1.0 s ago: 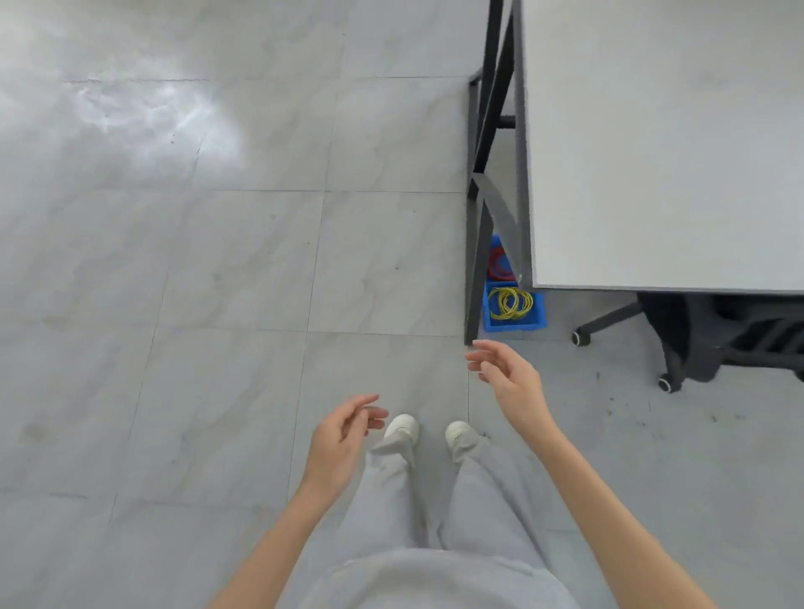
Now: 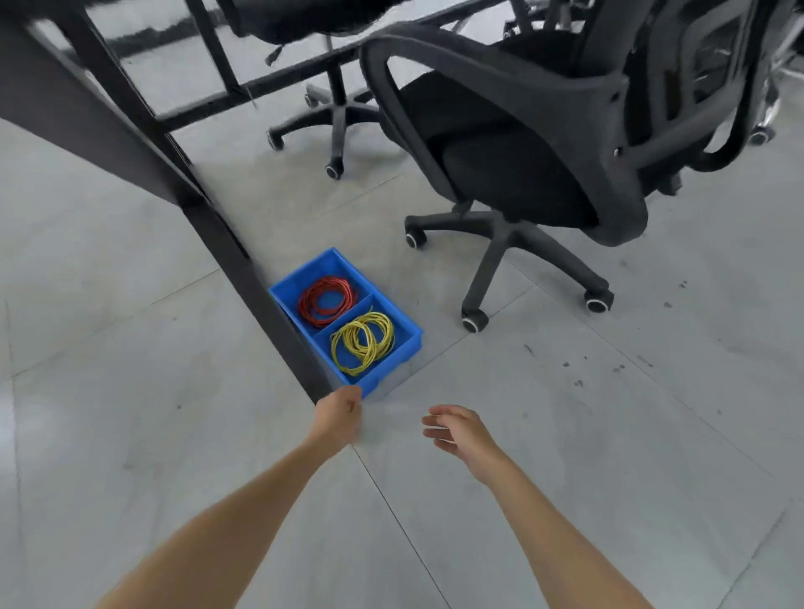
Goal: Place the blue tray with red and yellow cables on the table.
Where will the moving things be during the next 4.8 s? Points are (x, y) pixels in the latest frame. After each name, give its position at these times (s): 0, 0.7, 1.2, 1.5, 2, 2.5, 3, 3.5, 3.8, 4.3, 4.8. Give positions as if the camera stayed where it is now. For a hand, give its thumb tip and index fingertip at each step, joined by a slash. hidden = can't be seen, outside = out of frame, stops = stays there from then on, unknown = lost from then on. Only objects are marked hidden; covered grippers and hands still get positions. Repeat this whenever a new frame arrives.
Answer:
blue tray with red and yellow cables: (345, 319) (347, 323) (407, 393) (441, 423) (457, 420) (455, 420) (481, 448) outside hidden outside outside
left hand: (351, 404)/(367, 410) (362, 400)/(364, 381) (434, 480)/(439, 473) (493, 514)/(501, 510) (386, 410)/(366, 392) (376, 428)/(361, 403) (377, 434)/(363, 398) (433, 409)/(378, 266) unknown
right hand: (439, 421)/(427, 415) (462, 439)/(453, 432) (484, 448)/(475, 450) (521, 474)/(515, 482) (550, 407)/(551, 426) (544, 399)/(546, 421) (605, 439)/(604, 465) unknown

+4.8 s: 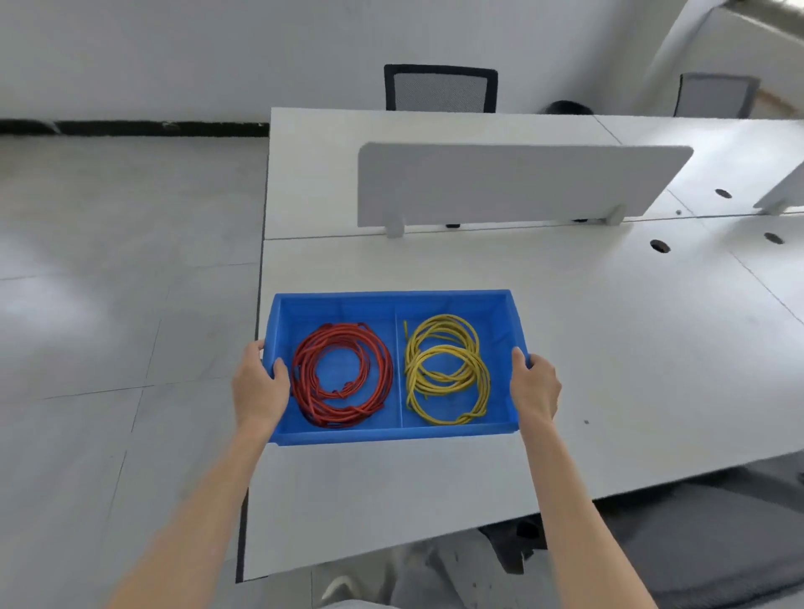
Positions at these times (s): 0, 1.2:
blue tray with red and yellow cables: (397, 367) (380, 260)
left hand: (276, 361)/(270, 348) (293, 261)/(280, 251)
right hand: (523, 351)/(523, 376) (463, 250)/(464, 259)

